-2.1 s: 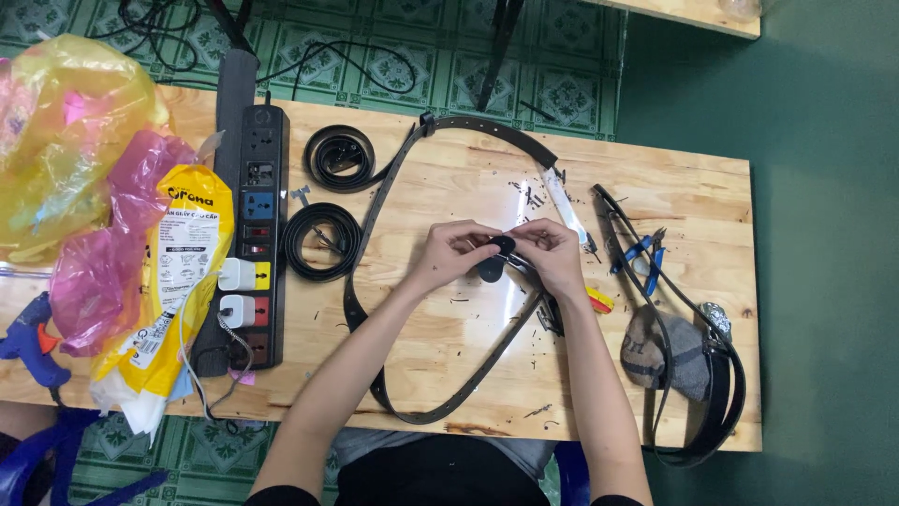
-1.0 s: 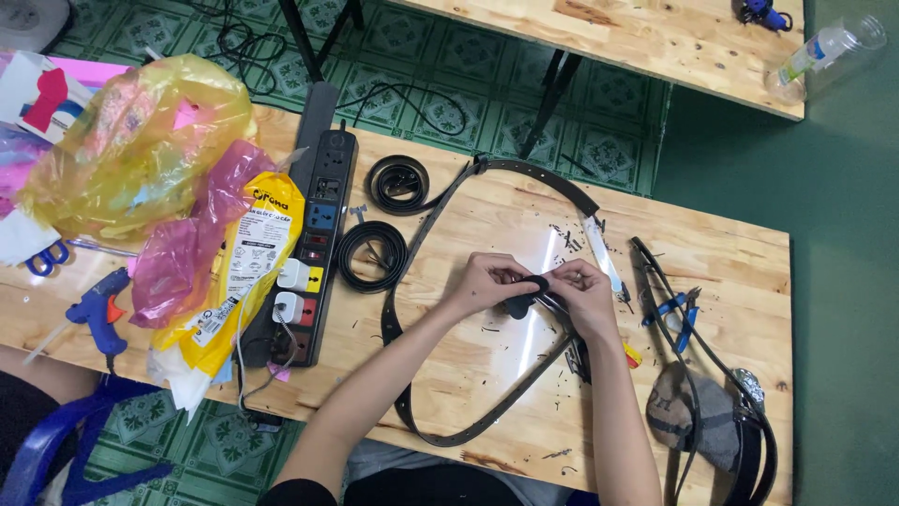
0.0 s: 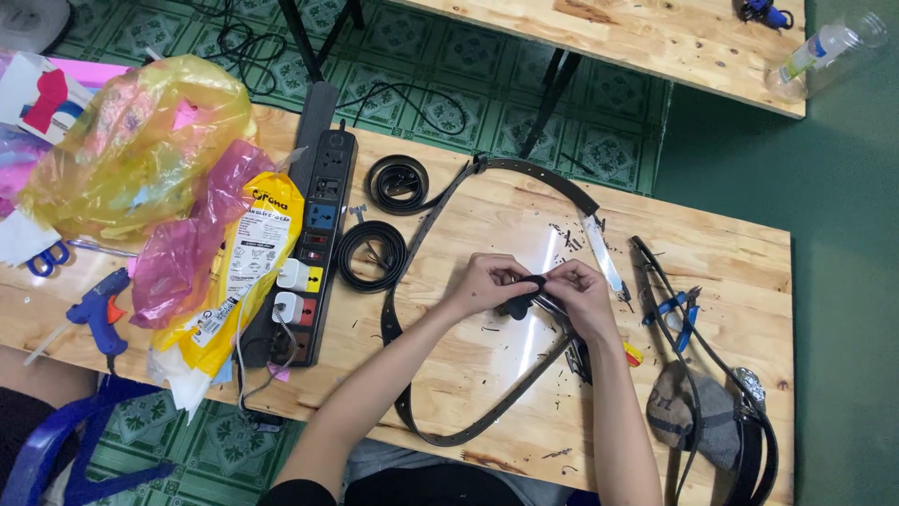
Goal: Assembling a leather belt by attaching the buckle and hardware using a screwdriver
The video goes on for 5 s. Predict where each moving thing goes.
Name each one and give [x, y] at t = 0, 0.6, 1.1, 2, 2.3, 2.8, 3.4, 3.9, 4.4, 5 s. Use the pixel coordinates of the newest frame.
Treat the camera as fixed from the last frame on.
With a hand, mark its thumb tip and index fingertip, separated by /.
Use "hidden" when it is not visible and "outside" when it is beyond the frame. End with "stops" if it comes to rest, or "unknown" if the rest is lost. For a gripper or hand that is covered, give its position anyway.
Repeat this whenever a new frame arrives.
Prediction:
left hand: [534, 288]/[531, 279] [531, 283]/[531, 275] [532, 284]/[528, 273] [532, 284]/[533, 267] [532, 286]/[534, 270] [533, 283]/[535, 268] [536, 285]/[534, 269] [528, 272]/[535, 259] [534, 283]/[537, 264] [532, 280]/[532, 270]
right hand: [539, 286]/[548, 275] [538, 286]/[547, 274] [537, 284]/[546, 267] [551, 270]/[548, 262] [545, 276]/[548, 263] [531, 292]/[545, 265] [534, 287]/[546, 262] [547, 277]/[563, 254] [549, 274]/[560, 260] [542, 281]/[546, 264]

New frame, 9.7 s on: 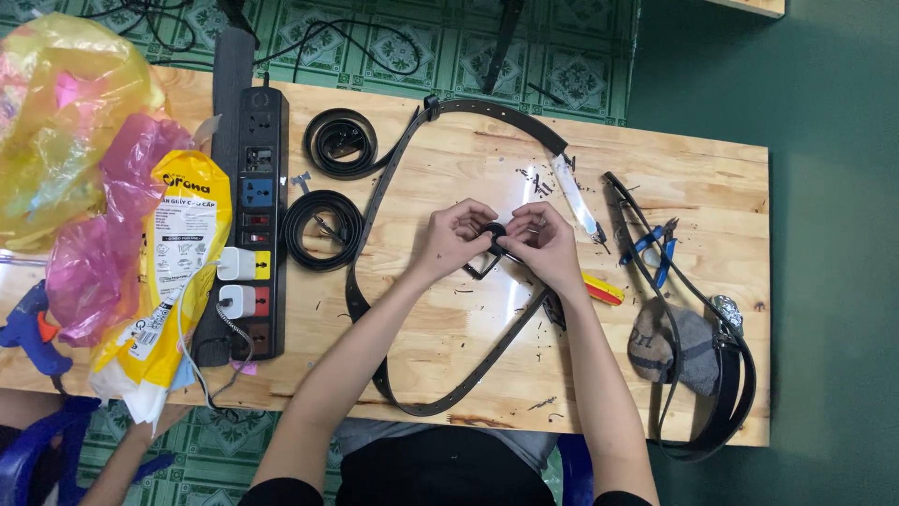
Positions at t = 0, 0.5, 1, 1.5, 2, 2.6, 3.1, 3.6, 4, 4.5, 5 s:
metal buckle with black leather tab: [486, 253] [492, 253] [493, 231] [496, 234] [497, 237] [495, 242] [497, 243] [498, 246] [500, 248] [504, 252] [505, 255]
left hand: [491, 236]/[497, 216] [490, 235]/[499, 212] [486, 211]/[486, 195] [482, 209]/[480, 192] [494, 225]/[492, 198] [495, 222]/[495, 204] [495, 222]/[497, 208] [492, 225]/[494, 223] [493, 222]/[498, 229] [498, 227]/[499, 233] [499, 233]/[498, 237]
right hand: [498, 241]/[513, 212] [500, 241]/[508, 219] [493, 250]/[506, 208] [495, 258]/[501, 210] [503, 238]/[507, 209] [509, 235]/[505, 216] [510, 236]/[506, 217] [513, 239]/[505, 223] [513, 234]/[504, 222] [512, 236]/[503, 227] [513, 237]/[505, 229]

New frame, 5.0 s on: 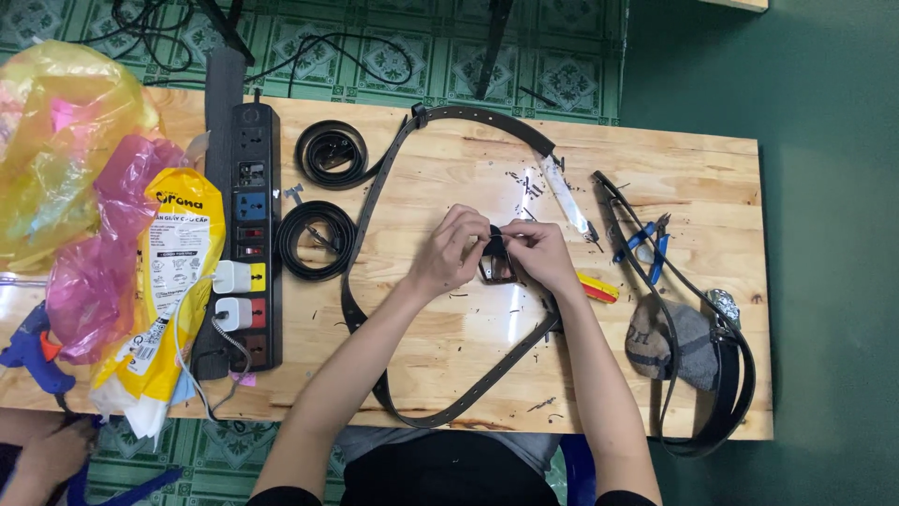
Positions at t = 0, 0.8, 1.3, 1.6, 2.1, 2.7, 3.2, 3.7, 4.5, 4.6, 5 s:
metal buckle with black leather tab: [496, 259] [529, 230] [540, 223] [504, 253] [481, 265] [480, 265] [480, 266] [480, 254] stops
left hand: [489, 237]/[487, 240] [483, 208]/[486, 202] [544, 153]/[536, 154] [470, 203]/[443, 162] [476, 231]/[467, 206] [472, 225]/[463, 203] [478, 226]/[468, 205] [478, 232]/[472, 214] [478, 233]/[477, 216] [478, 233]/[477, 216] [473, 227]/[475, 215]
right hand: [504, 240]/[497, 232] [546, 210]/[541, 206] [556, 210]/[550, 205] [504, 240]/[505, 228] [490, 249]/[482, 238] [490, 246]/[481, 240] [481, 248]/[482, 237] [495, 234]/[494, 221] [488, 233]/[494, 230] [490, 233]/[498, 224] [479, 245]/[484, 226]

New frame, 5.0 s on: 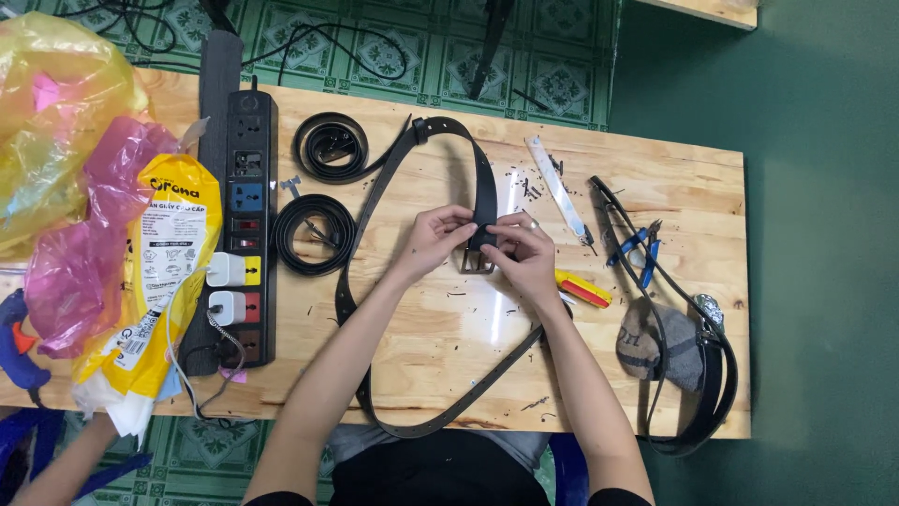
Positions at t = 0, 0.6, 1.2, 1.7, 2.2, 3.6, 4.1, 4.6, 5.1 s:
left hand: [476, 227]/[478, 215] [485, 237]/[481, 218] [485, 238]/[476, 219] [480, 234]/[474, 219] [479, 225]/[467, 200] stops
right hand: [483, 246]/[488, 227] [482, 245]/[490, 223] [479, 246]/[486, 223] [481, 246]/[483, 226] [544, 224]/[539, 218] [541, 233]/[545, 231] [539, 236]/[540, 231] [541, 233]/[537, 226] [533, 228]/[531, 220]

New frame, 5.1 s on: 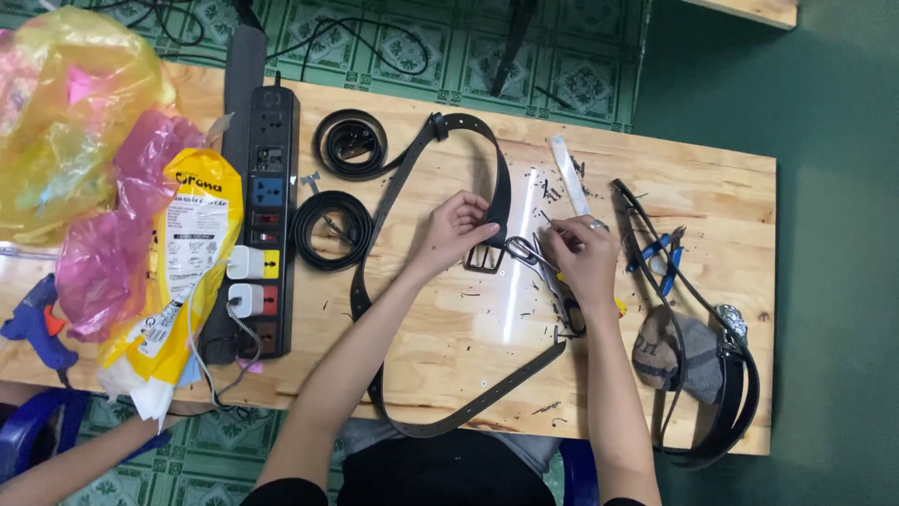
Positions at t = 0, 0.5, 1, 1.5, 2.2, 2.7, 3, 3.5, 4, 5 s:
metal buckle with black leather tab: [485, 254] [483, 266] [486, 271] [480, 280] [473, 283] [473, 283] [473, 283] [473, 283] [503, 255] [477, 257]
long black leather belt strap: [358, 288] [358, 292] [358, 286] [368, 304] [359, 335] [359, 335] [359, 335] [359, 335] [359, 307] [355, 290]
left hand: [498, 228]/[486, 205] [494, 238]/[489, 212] [501, 247]/[493, 222] [500, 261]/[488, 228] [402, 426]/[397, 423] [307, 469]/[304, 477] [350, 478]/[337, 491] [448, 310]/[442, 295] [515, 264]/[506, 225] [482, 232]/[496, 214]
right hand: [552, 230]/[550, 222] [541, 234]/[544, 231] [602, 248]/[601, 240] [591, 260]/[596, 253] [584, 254]/[586, 252] [584, 254]/[585, 251] [584, 253]/[587, 249] [592, 257]/[597, 249] [596, 253]/[598, 247] [504, 249]/[500, 245]

